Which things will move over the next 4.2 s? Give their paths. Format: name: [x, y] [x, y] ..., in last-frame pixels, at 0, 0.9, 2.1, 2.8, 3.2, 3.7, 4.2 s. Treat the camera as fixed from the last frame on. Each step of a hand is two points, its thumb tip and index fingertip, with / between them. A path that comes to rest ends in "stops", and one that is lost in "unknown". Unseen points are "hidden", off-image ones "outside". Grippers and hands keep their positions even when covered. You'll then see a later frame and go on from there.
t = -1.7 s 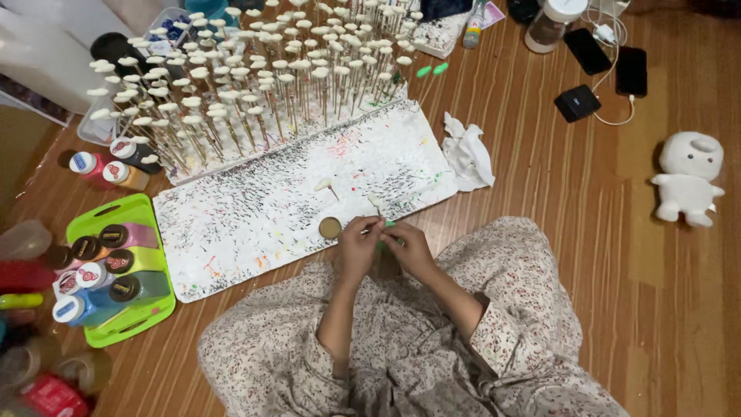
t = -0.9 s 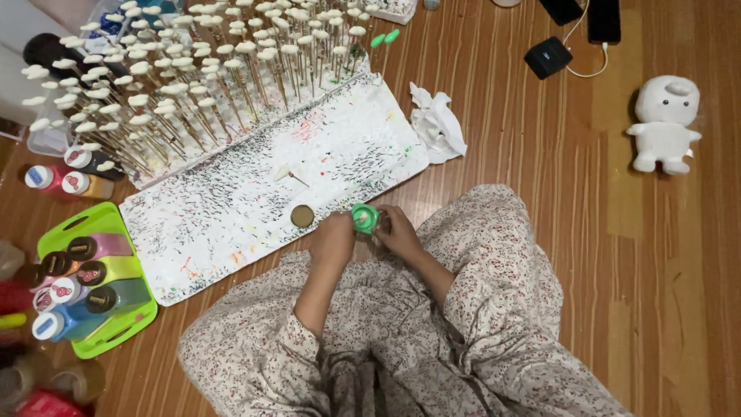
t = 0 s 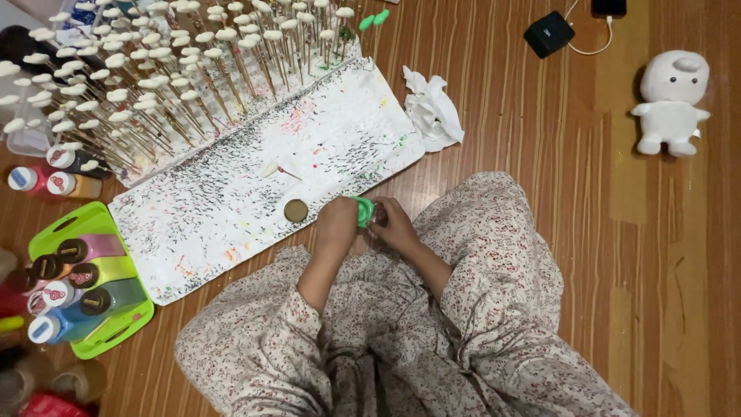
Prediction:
left hand: [344, 212]/[349, 216] [347, 210]/[351, 214] [351, 242]/[353, 230] stops

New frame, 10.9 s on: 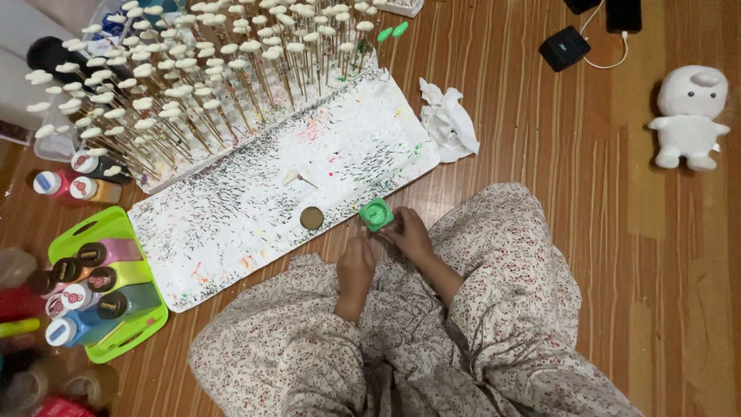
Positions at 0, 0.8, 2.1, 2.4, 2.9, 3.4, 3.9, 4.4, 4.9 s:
right hand: [381, 234]/[393, 215] [381, 233]/[393, 215] [381, 231]/[393, 215] [382, 232]/[392, 215] [381, 232]/[391, 215] [382, 233]/[392, 216] [381, 232]/[392, 215] [390, 221]/[392, 215] [372, 221]/[373, 216]

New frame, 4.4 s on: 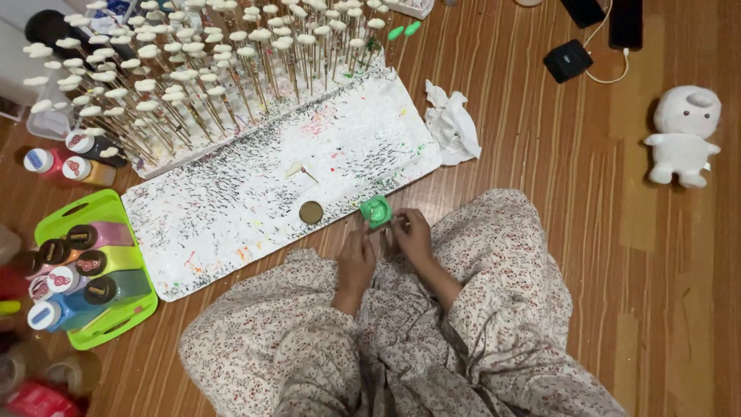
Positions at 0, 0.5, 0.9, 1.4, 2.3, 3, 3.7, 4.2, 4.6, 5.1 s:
skewer with green-painted clay piece: [372, 226] [381, 217] [396, 260] [396, 253] [393, 230] [400, 234] [405, 236] [406, 236] [408, 237] [411, 243]
wooden skewer with white clay piece: [302, 170] [302, 170] [302, 170] [302, 170] [312, 163] [345, 291] [381, 300] [381, 299] [378, 302] [365, 291]
left hand: [365, 238]/[370, 227] [373, 233]/[370, 226] [343, 231]/[341, 228] [339, 221]/[338, 219] [322, 172]/[323, 174] [372, 281]/[374, 262] [398, 286]/[410, 271] [400, 285]/[410, 268] [392, 291]/[391, 282] [389, 285]/[388, 264]
right hand: [391, 220]/[394, 214] [377, 218]/[378, 213] [388, 254]/[388, 251] [383, 257]/[383, 254] [400, 210]/[395, 214] [402, 237]/[395, 233] [400, 244]/[396, 237] [401, 243]/[396, 236] [404, 247]/[399, 242] [414, 245]/[400, 247]

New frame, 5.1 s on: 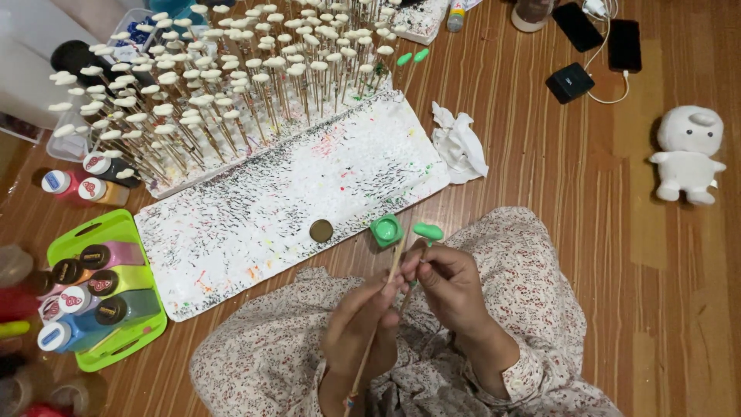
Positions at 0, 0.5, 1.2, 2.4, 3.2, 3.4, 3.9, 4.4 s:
skewer with green-painted clay piece: [417, 268] [418, 269] [420, 269] [421, 271] [424, 276] [420, 246] [427, 122] [435, 111]
wooden skewer with white clay piece: [376, 319] [397, 320] [397, 320] [393, 326] [381, 322] [364, 312] [349, 185] [352, 165]
left hand: [397, 311]/[395, 289] [411, 313]/[416, 306] [412, 305]/[416, 294] [409, 314]/[409, 307] [401, 308]/[396, 306] [372, 295]/[374, 283] [361, 167]/[364, 159] [361, 159]/[365, 154]
right hand: [419, 270]/[406, 272] [416, 275]/[412, 273] [417, 275]/[412, 271] [418, 276]/[410, 276] [426, 267]/[417, 268] [420, 247]/[414, 250] [424, 122]/[424, 120] [429, 107]/[429, 102]

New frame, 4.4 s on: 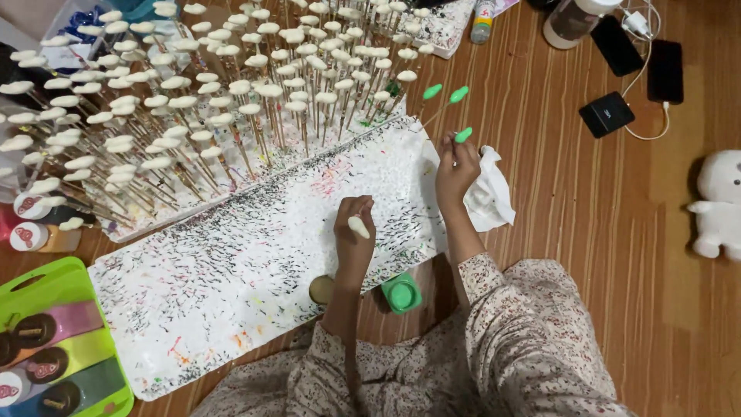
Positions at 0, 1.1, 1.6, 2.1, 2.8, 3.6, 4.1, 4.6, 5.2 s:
skewer with green-painted clay piece: [452, 142] [440, 138] [427, 128] stops
wooden skewer with white clay piece: [360, 220] [361, 209] [338, 233] [336, 256] [333, 257] [331, 263] stops
wooden skewer with white clay piece: hidden hidden hidden hidden hidden hidden hidden [285, 116] [363, 255]
left hand: [368, 203]/[373, 198] [370, 198]/[369, 203] [355, 224]/[353, 226] [334, 254]/[336, 261] [331, 256]/[336, 261] [284, 204]/[282, 201] [282, 177]/[281, 173] [273, 169]/[270, 160] [340, 267]/[338, 262]
right hand: [446, 139]/[446, 133] [434, 135]/[434, 136] [387, 182]/[388, 171] [353, 244]/[351, 239] [355, 248]/[354, 243] [298, 118]/[290, 92] [291, 100]/[287, 84] [282, 84]/[275, 67] [388, 240]/[402, 229]

